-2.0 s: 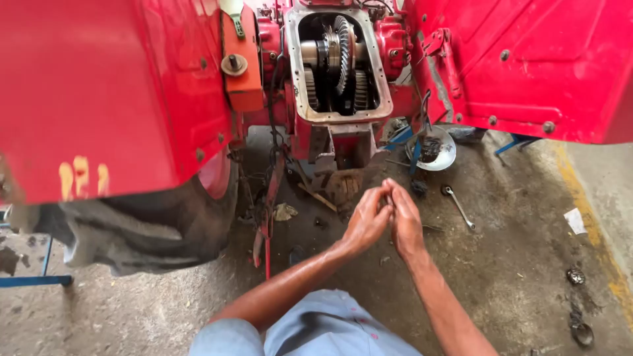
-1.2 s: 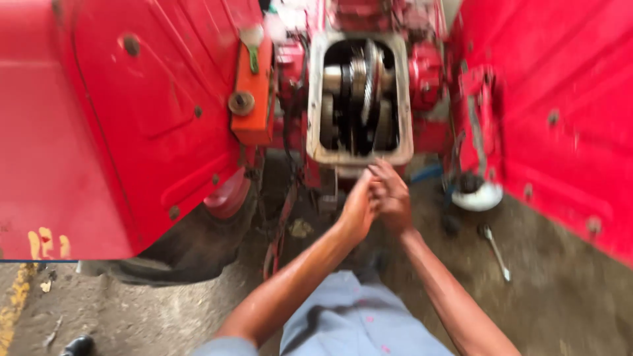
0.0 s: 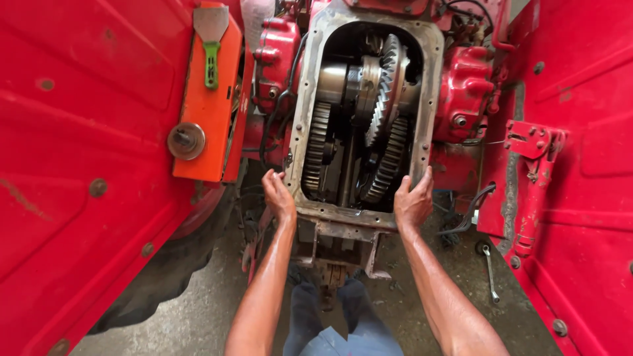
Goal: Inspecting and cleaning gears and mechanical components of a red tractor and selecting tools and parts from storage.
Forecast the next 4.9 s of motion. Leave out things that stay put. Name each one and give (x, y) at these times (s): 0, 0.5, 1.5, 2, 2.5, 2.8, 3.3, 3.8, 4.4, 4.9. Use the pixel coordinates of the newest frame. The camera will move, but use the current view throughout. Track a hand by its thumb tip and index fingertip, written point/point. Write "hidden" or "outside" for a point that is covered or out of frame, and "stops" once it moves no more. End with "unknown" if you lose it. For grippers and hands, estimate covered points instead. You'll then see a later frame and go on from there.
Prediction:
yellowish cloth rag: (282, 222) (282, 222) (282, 222) (282, 222) (283, 225) (272, 273) outside (291, 309) (221, 306) (272, 288)
left hand: (274, 174)/(272, 170) (274, 169)/(276, 167) (280, 271)/(281, 269) (286, 225)/(281, 218) (286, 224)/(285, 223) (259, 262)/(265, 269) outside (255, 284)/(262, 279) (240, 286)/(252, 281) (255, 277)/(262, 234)
right hand: (407, 175)/(431, 166) (407, 173)/(429, 163) (279, 275)/(273, 266) unknown

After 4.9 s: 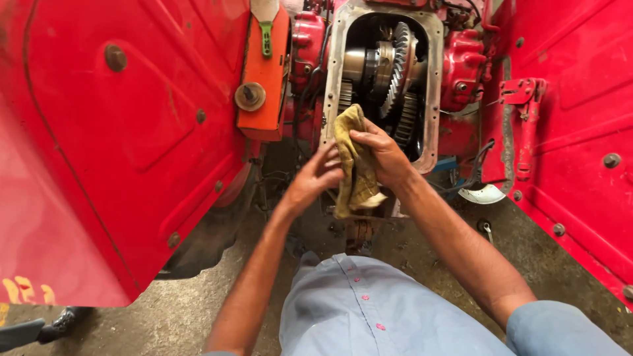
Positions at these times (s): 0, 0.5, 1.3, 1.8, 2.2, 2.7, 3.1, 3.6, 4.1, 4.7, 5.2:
yellowish cloth rag: (355, 163) (355, 168) (316, 94) (312, 94) (293, 99) (302, 100) (311, 131) (412, 154) (430, 135) (396, 158) (406, 140)
left hand: (336, 167)/(335, 142) (332, 170)/(338, 166) (305, 169)/(307, 166) (299, 169)/(302, 165) (299, 165)/(302, 161) (299, 168)/(303, 164) (311, 161)/(314, 157) (338, 154)/(342, 151) (343, 152)/(346, 148) (360, 148)/(363, 145) (329, 149)/(332, 146)
right hand: (354, 132)/(343, 121) (374, 178)/(360, 167) (326, 115)/(325, 109) (331, 107)/(326, 100) (311, 116)/(307, 104) (323, 104)/(317, 101) (337, 161)/(328, 149) (433, 169)/(423, 163) (444, 150)/(438, 139) (400, 183)/(389, 171) (399, 170)/(388, 158)

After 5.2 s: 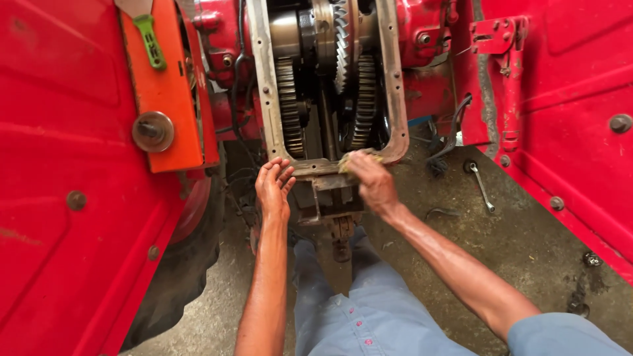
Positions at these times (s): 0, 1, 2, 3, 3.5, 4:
yellowish cloth rag: (358, 160) (280, 182) (444, 164) (441, 315) outside outside
left hand: (275, 166)/(278, 160) (247, 168)/(250, 161) (312, 181)/(317, 175) outside/(456, 345) outside outside
right hand: (364, 171)/(348, 161) (287, 173)/(275, 169) (453, 166)/(447, 156) (452, 321)/(440, 306) outside outside

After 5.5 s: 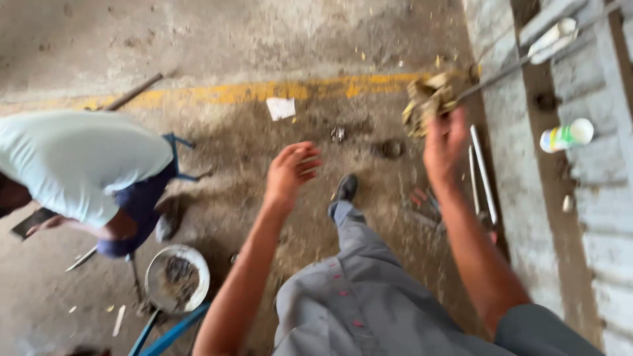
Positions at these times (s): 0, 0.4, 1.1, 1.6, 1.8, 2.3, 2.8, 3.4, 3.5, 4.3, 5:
yellowish cloth rag: (430, 102) (354, 59) hidden hidden hidden hidden hidden hidden hidden hidden hidden
left hand: (301, 148)/(309, 142) (259, 38)/(266, 40) outside outside outside outside outside outside outside outside outside
right hand: (429, 113)/(435, 112) (380, 20)/(376, 19) outside outside outside outside outside outside outside outside outside

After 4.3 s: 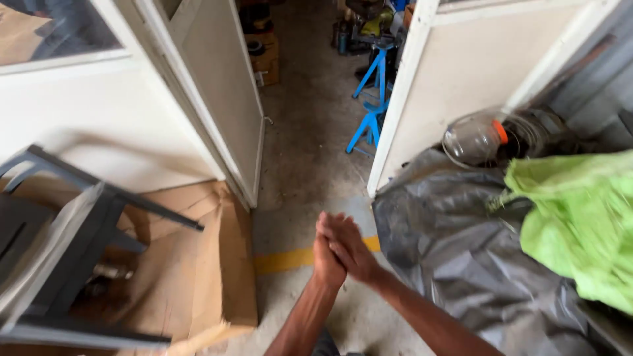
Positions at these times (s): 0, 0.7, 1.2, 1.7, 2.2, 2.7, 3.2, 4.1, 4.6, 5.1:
left hand: (324, 225)/(343, 218) (298, 71)/(302, 73) (301, 0)/(314, 5) outside outside (273, 8)/(272, 10) (263, 38)/(261, 40) (266, 49)/(259, 49) (252, 48)/(249, 50) (252, 43)/(252, 45)
right hand: (338, 239)/(328, 225) (338, 55)/(323, 55) (329, 11)/(328, 13) outside outside outside (273, 36)/(273, 39) (265, 52)/(267, 53) (253, 45)/(253, 49) (263, 43)/(266, 47)

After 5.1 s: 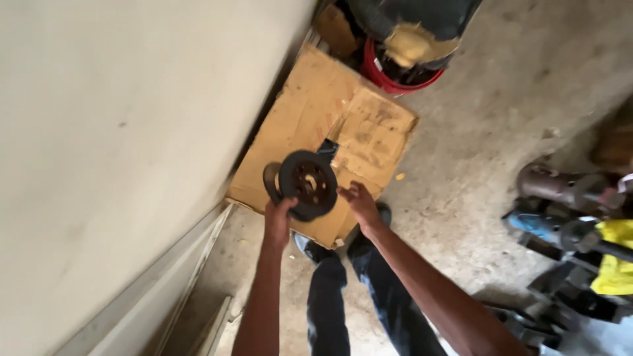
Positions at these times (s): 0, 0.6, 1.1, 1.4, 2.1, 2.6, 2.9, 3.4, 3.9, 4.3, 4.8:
stack of dark discs with metal ring: (305, 185) outside outside outside outside outside outside outside outside outside hidden
left hand: (293, 201)/(296, 194) outside unknown
right hand: (339, 189)/(347, 182) outside outside unknown

